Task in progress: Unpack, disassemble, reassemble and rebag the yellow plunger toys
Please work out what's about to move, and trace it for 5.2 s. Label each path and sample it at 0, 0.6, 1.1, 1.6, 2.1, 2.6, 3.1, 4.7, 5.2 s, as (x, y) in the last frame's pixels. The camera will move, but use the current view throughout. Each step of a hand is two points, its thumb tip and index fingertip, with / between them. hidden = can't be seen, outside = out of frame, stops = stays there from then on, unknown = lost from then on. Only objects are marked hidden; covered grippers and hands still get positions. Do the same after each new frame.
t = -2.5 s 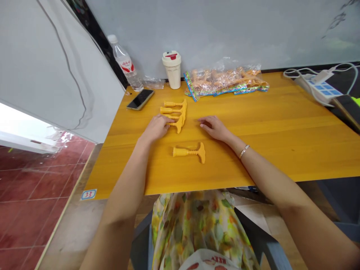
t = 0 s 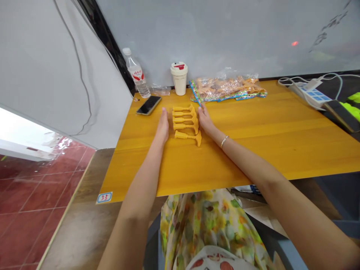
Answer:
yellow T-handle corkscrew: (188, 109) (186, 104) (196, 114) (203, 132) (212, 121) (204, 127) (209, 121) (228, 115) (228, 115)
yellow T-handle corkscrew: (195, 137) (195, 137) (195, 137) (195, 137) (195, 137) (195, 137) (195, 137) (198, 136) (205, 132)
yellow plastic sleeve: (177, 109) (178, 107) (186, 117) (186, 129) (194, 123) (184, 124) (188, 118) (164, 127) hidden
yellow plastic sleeve: (181, 135) (181, 135) (181, 135) (181, 135) (181, 135) (181, 135) (181, 135) (185, 134) (192, 130)
left hand: (163, 108)/(172, 108) (163, 110)/(170, 110) (193, 117)/(192, 110) (184, 109)/(184, 118) (195, 119)/(190, 124) (183, 111)/(182, 121) (197, 122)/(191, 112) (159, 119)/(160, 113) (180, 116)/(179, 109)
right hand: (198, 106)/(199, 103) (184, 107)/(182, 105) (195, 117)/(192, 113) (199, 135)/(197, 138) (210, 120)/(207, 125) (204, 131)/(200, 134) (209, 127)/(201, 129) (194, 137)/(192, 131) (198, 134)/(198, 133)

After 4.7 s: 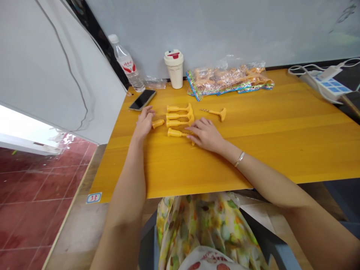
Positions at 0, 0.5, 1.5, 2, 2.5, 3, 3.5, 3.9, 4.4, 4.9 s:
yellow T-handle corkscrew: (186, 123) (186, 123) (186, 123) (186, 123) (186, 123) (186, 123) (186, 123) (186, 123) (188, 124) (203, 124)
yellow T-handle corkscrew: (188, 136) (194, 131) (195, 131) (215, 115) (213, 115) (213, 118) (218, 117) (222, 116) stops
yellow plastic sleeve: (173, 123) (173, 123) (173, 123) (173, 123) (173, 123) (173, 123) (173, 123) (173, 123) (179, 124) (189, 126)
yellow plastic sleeve: (175, 133) (182, 129) (176, 126) (152, 110) (159, 131) (156, 131) (153, 129) stops
left hand: (152, 114)/(153, 108) (170, 112)/(170, 104) (180, 113)/(178, 122) (155, 108)/(150, 109) (161, 134)/(155, 128) (157, 134)/(153, 128) (156, 120)/(157, 119) (181, 130)/(181, 124) (177, 126)/(178, 121) (194, 128)/(195, 126)
right hand: (188, 134)/(187, 129) (193, 132)/(193, 131) (197, 132)/(194, 135) (218, 115)/(212, 118) (215, 124)/(209, 125) (212, 122)/(209, 119) (210, 118)/(205, 116) (197, 129)/(193, 129) (201, 120)/(198, 118) (202, 127)/(203, 124)

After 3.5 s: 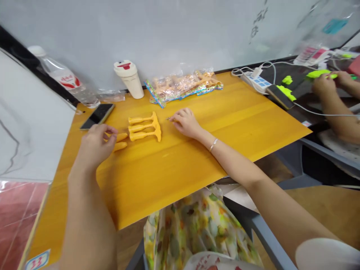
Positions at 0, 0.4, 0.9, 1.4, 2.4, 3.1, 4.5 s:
yellow T-handle corkscrew: (150, 126) (150, 126) (150, 126) (150, 126) (150, 126) (150, 126) (163, 129)
yellow T-handle corkscrew: (152, 133) (152, 133) (154, 132) (168, 129) (157, 139) (181, 126) hidden
yellow plastic sleeve: (137, 136) (137, 136) (142, 136) (149, 136) (135, 144) (125, 150) (110, 153)
left hand: (115, 135)/(117, 134) (148, 140)/(147, 133) (143, 137)/(144, 131) (158, 135)/(160, 133) (152, 145)/(150, 142) (129, 152)/(129, 149) (153, 133)/(160, 126)
right hand: (175, 122)/(171, 121) (164, 135)/(161, 136) (166, 126)/(163, 125) (164, 134)/(165, 129) (160, 124)/(156, 141) (181, 125)/(179, 122) (160, 127)/(158, 125)

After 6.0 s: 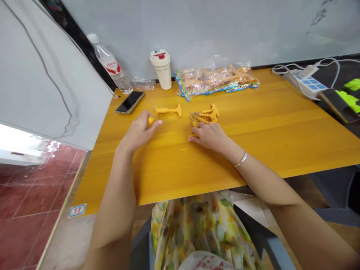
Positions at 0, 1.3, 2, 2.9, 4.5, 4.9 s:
yellow T-handle corkscrew: (175, 110) (175, 110) (182, 124) (194, 135) (198, 137) (198, 137)
yellow plastic sleeve: (161, 110) (161, 110) (168, 128) hidden (140, 155) (140, 155)
yellow plastic sleeve: (151, 121) (139, 145) hidden (141, 145) stops
left hand: (160, 122)/(153, 122) (143, 144)/(137, 132) (167, 132)/(169, 125) (151, 158)/(154, 147) (111, 89)/(119, 99) (106, 97)/(115, 103)
right hand: (189, 139)/(196, 133) (178, 149)/(174, 143) (183, 123)/(182, 114) (203, 142)/(195, 139) (206, 133)/(201, 132) (205, 132)/(202, 131)

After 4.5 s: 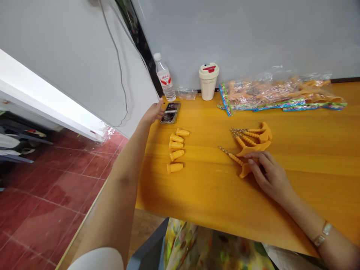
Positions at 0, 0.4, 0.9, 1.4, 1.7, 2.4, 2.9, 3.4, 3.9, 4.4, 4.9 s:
yellow T-handle corkscrew: (238, 161) (238, 161) (238, 161) (238, 161) (238, 161) (238, 161) (234, 159) (231, 168) (244, 155) (232, 159) (229, 169)
yellow plastic sleeve: (175, 168) (175, 168) (175, 168) (175, 168) (175, 167) (206, 155) (202, 154) (201, 155) (202, 155) (208, 161) (208, 166)
left hand: (161, 99)/(164, 106) (155, 105)/(160, 109) (154, 107)/(159, 111) (159, 131)/(160, 129) (175, 169)/(175, 159) (208, 159)/(205, 152) (206, 156)/(204, 150) (203, 160)/(204, 152) (204, 160)/(204, 152) (213, 165)/(214, 157) (215, 171)/(217, 164)
right hand: (250, 161)/(244, 157) (250, 160)/(244, 157) (250, 159)/(244, 156) (250, 163)/(242, 160) (247, 169)/(239, 164) (239, 144)/(229, 141) (242, 174)/(236, 167) (251, 176)/(235, 179) (251, 157)/(251, 157) (239, 162)/(236, 161) (229, 162)/(225, 159)

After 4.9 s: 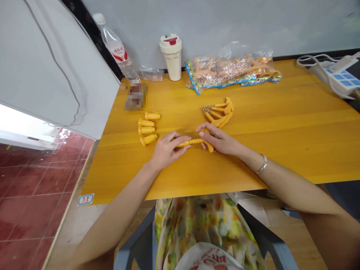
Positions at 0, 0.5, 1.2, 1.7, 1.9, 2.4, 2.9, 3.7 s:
yellow T-handle corkscrew: (200, 141) (200, 138) (196, 137) (195, 135) (196, 138) (197, 137) (200, 151) (200, 151)
yellow plastic sleeve: (182, 143) (178, 144) (176, 142) (176, 141) (177, 143) (180, 140) (184, 152) (182, 152)
left hand: (189, 145)/(190, 139) (187, 145)/(188, 141) (183, 141)/(185, 138) (184, 141)/(184, 138) (185, 142)/(185, 138) (188, 142)/(188, 137) (193, 154)/(192, 148) (153, 140)/(152, 134)
right hand: (198, 133)/(196, 132) (204, 145)/(193, 137) (202, 137)/(196, 134) (203, 128)/(196, 133) (199, 139)/(196, 132) (199, 131)/(203, 142) (211, 129)/(213, 121) (212, 119)/(211, 113)

